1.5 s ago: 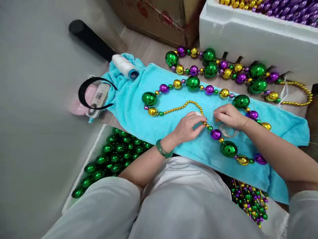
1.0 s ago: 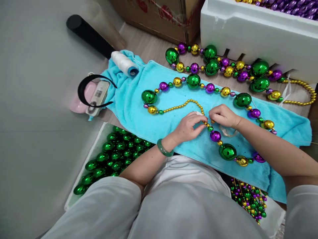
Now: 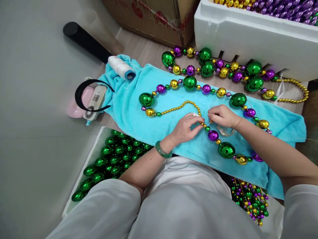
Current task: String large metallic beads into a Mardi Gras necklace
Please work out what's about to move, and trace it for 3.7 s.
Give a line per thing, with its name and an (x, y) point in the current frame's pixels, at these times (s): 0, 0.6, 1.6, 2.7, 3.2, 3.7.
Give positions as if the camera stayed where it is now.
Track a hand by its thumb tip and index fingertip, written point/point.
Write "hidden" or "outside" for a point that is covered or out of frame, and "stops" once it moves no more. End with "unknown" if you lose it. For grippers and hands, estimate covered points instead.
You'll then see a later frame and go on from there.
pink thread snips with ribbon loop: (213, 121) (209, 123) (229, 121) stops
right hand: (207, 115)/(214, 121) (205, 111)/(204, 124) unknown

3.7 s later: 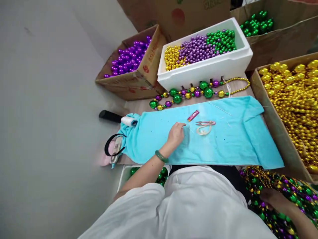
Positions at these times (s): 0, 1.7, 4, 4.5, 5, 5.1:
pink lighter: (193, 116) (195, 113) (225, 121) stops
length of white thread: hidden hidden (201, 103) (300, 89) (310, 148) (295, 140)
left hand: (183, 129)/(187, 125) (195, 118)/(194, 113) (177, 89)/(178, 91) (187, 105)/(185, 108) (199, 105)/(196, 105) (192, 99)/(191, 100)
right hand: (259, 193)/(266, 201) (240, 170)/(240, 173) unknown

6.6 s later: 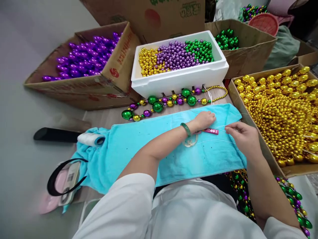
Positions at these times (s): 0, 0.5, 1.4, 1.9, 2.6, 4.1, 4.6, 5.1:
pink thread snips with ribbon loop: (191, 137) (191, 137) (191, 137) (191, 137) (191, 137) (191, 137) (191, 132) (214, 115)
pink lighter: (211, 131) (211, 131) (211, 131) (211, 131) (211, 131) (209, 131) (223, 117) (223, 117)
long beading needle: hidden (178, 155) (173, 159) (173, 159) hidden hidden hidden hidden
length of white thread: (223, 127) (198, 133) (182, 141) (183, 140) (184, 142) hidden hidden (181, 161)
left hand: (212, 120)/(212, 121) (181, 135)/(182, 132) (169, 146)/(172, 143) (170, 146)/(173, 145) (172, 147)/(176, 144) unknown
right hand: (226, 128)/(226, 129) (196, 135)/(196, 135) (170, 143)/(170, 145) (171, 143)/(170, 146) (171, 143)/(172, 144) (212, 134)/(211, 132) (198, 128)/(198, 127) (208, 118)/(210, 116)

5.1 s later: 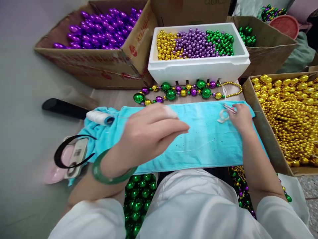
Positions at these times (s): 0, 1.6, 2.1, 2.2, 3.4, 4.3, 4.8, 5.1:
length of white thread: (199, 146) (233, 134) (219, 132) (223, 130) (235, 134) stops
handful of large gold beads: hidden hidden hidden hidden (262, 84) (266, 73) (245, 78) (196, 91)
handful of large gold beads: hidden hidden hidden hidden hidden (274, 89) (273, 83) (221, 93)
left hand: (184, 130)/(187, 130) (207, 137)/(205, 138) (208, 132)/(210, 129) (213, 132)/(215, 129) (260, 89)/(261, 81) (271, 67)/(276, 73) (251, 76)/(256, 75) (204, 88)/(206, 86)
right hand: (224, 111)/(226, 109) (247, 123)/(251, 124) outside outside (261, 71)/(260, 78) (270, 85)/(275, 88) (265, 78)/(269, 83) (215, 97)/(216, 94)

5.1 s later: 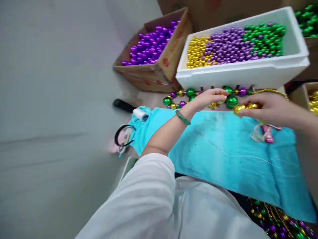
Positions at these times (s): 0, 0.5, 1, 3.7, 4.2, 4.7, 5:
handful of large gold beads: (215, 103) (183, 124) stops
handful of large gold beads: (247, 108) (192, 119) (195, 125) stops
handful of large purple beads: hidden hidden hidden hidden (155, 64) (123, 39) (159, 102)
left hand: (227, 99)/(231, 96) (184, 111)/(188, 109) (160, 97)/(163, 95) (159, 64)/(156, 50) (163, 56)/(164, 58) (127, 29)/(139, 29) (162, 107)/(165, 100)
right hand: (238, 112)/(240, 107) (186, 120)/(189, 112) (206, 106)/(206, 109) unknown

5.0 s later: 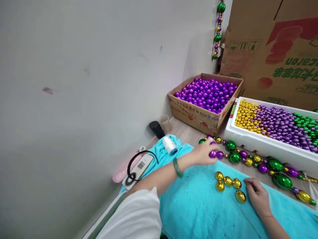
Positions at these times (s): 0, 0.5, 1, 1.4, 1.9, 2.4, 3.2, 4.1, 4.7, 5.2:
handful of large purple beads: (213, 150) (214, 167) (219, 168) (216, 172) stops
handful of large purple beads: hidden hidden (210, 109) (225, 162) (216, 199) stops
handful of jumbo green beads: hidden hidden hidden hidden hidden hidden outside outside outside (182, 205)
left hand: (216, 158)/(219, 150) (214, 179)/(220, 164) (220, 182)/(225, 167) (213, 170)/(211, 155) (136, 208)/(139, 202) outside outside outside outside (180, 215)/(179, 187)
right hand: (247, 184)/(244, 183) (210, 100)/(210, 100) (205, 96)/(206, 100) (224, 159)/(224, 155) unknown

